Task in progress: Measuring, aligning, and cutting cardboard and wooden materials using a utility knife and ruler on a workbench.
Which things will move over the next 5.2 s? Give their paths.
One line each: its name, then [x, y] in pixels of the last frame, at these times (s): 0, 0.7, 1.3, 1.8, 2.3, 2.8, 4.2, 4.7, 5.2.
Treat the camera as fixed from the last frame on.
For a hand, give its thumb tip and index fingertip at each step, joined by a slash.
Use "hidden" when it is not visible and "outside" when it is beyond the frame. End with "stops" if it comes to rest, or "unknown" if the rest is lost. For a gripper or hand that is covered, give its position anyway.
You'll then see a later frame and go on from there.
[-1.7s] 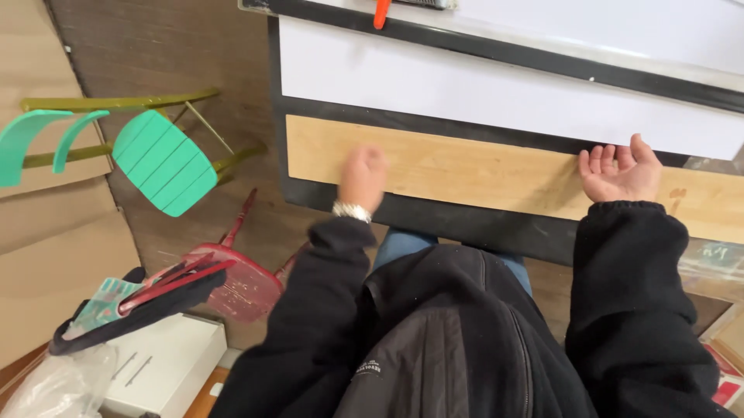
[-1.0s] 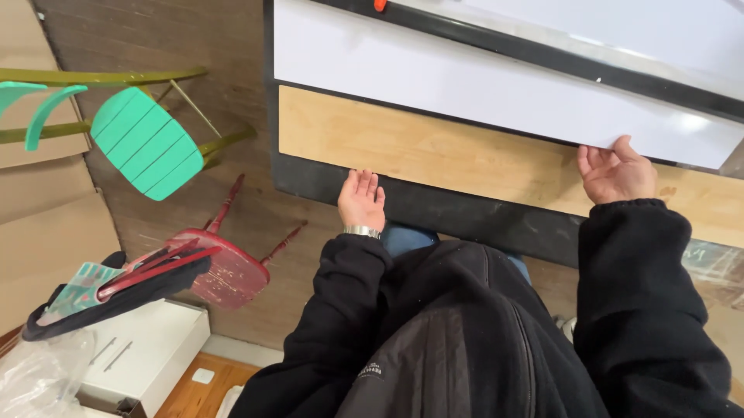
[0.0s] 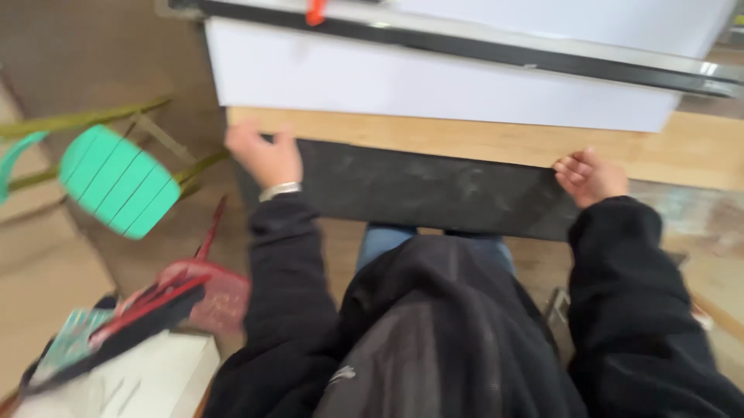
wide light wooden plank: [494, 144] [531, 148] [515, 142] [516, 138] [519, 135] [519, 138] [504, 125] stops
left hand: [285, 131]/[252, 121] [268, 130]/[210, 102] [256, 115]/[204, 91] [259, 114]/[209, 92] [261, 114]/[209, 92] [260, 109]/[208, 85] [259, 216]/[227, 206] [397, 181]/[361, 152] [566, 278]/[585, 256]
right hand: [588, 147]/[578, 161] [638, 184]/[646, 178] [641, 180]/[654, 171] [643, 175]/[664, 163] [644, 172]/[668, 163] [641, 175]/[667, 168] [549, 237]/[571, 242] [547, 272]/[558, 264] [595, 321]/[589, 317]

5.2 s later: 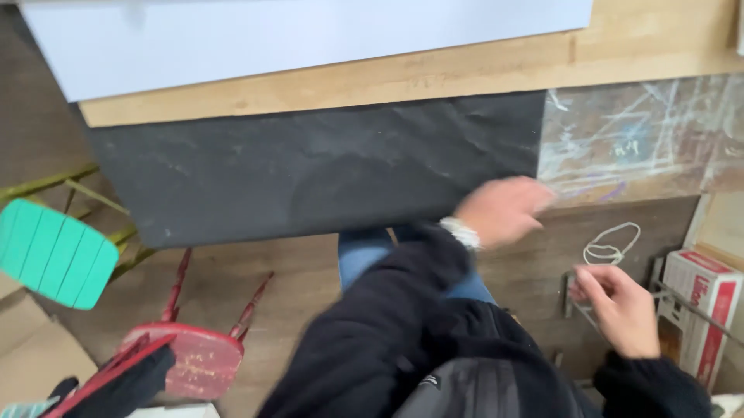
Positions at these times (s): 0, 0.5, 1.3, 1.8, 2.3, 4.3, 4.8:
wide light wooden plank: [442, 73] [442, 73] [433, 76] [403, 85] [417, 76] [389, 54] [394, 63]
left hand: [530, 230]/[546, 198] [121, 136]/[103, 129] [128, 121]/[98, 112] [122, 117]/[111, 124] [112, 120]/[116, 125] [152, 131]/[109, 104] [145, 120]/[115, 107]
right hand: [585, 279]/[579, 277] [517, 110]/[511, 109] [560, 82]/outside unknown

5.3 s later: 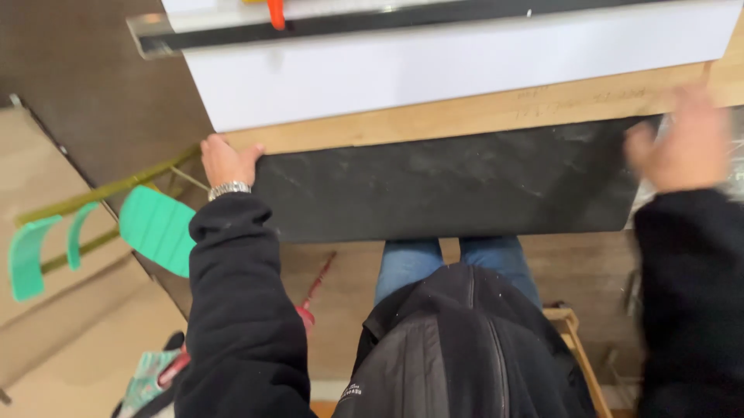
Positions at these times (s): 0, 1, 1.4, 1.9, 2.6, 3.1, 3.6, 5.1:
wide light wooden plank: [506, 111] [396, 165] [283, 134] [283, 134] [283, 134] [283, 134] [283, 134] [264, 132]
large white foam board: [453, 56] [453, 56] [453, 56] [453, 56] [453, 56] outside outside outside
left hand: [257, 146]/[222, 138] [250, 147]/[220, 141] [136, 185]/[139, 174] [54, 18]/outside outside outside outside outside
right hand: [612, 152]/[632, 130] [387, 250]/[407, 225] [360, 226]/[381, 219] [196, 202]/[211, 194] [203, 116]/[224, 130] [208, 116]/[218, 125] [200, 119]/[212, 129] [208, 140]/[217, 141]

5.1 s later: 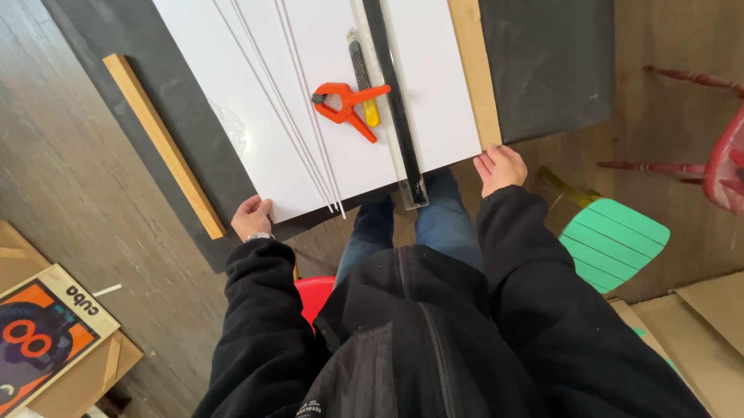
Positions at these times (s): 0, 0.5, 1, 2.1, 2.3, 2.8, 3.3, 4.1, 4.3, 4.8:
large white foam board: [331, 81] [331, 79] [339, 88] [331, 81] [331, 79] [332, 80] [324, 60] stops
orange spring clamp: [348, 106] [348, 106] [348, 106] [348, 106] [348, 106] [348, 106] [341, 101] [424, 212] [437, 216] [468, 185]
long black and clear ruler: [388, 87] [388, 87] [388, 87] [388, 87] [388, 87] [388, 87] [388, 87] [384, 88] [405, 86] [444, 64]
left hand: [267, 200]/[261, 198] [267, 201]/[261, 198] [268, 203]/[262, 200] [267, 202]/[261, 199] [268, 202]/[262, 199] [270, 202]/[264, 200] [277, 202]/[256, 197] [390, 187]/[388, 165] [410, 195]/[411, 160] [426, 136]/[432, 88]
right hand: [492, 148]/[493, 145] [493, 136]/[498, 138] [490, 144]/[491, 132] [474, 162]/[486, 128] [475, 161]/[482, 129] [476, 162]/[480, 132] [345, 132]/[358, 81] [413, 211]/[413, 206] [425, 219]/[427, 207] [459, 183]/[460, 175]

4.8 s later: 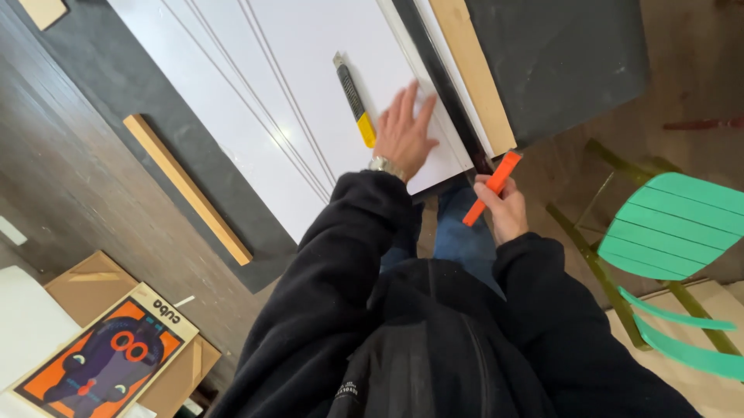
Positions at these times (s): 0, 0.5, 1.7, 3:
orange spring clamp: [493, 187] [490, 180] [477, 238] [492, 156]
long black and clear ruler: [437, 75] [445, 86] [451, 98] [428, 55]
left hand: [436, 145]/[434, 96] [454, 131]/[441, 59] [459, 133]/[448, 60] [434, 88]/outside
right hand: [480, 190]/[481, 179] [477, 178]/[475, 166] [476, 254]/[485, 242] [476, 157]/[502, 150]

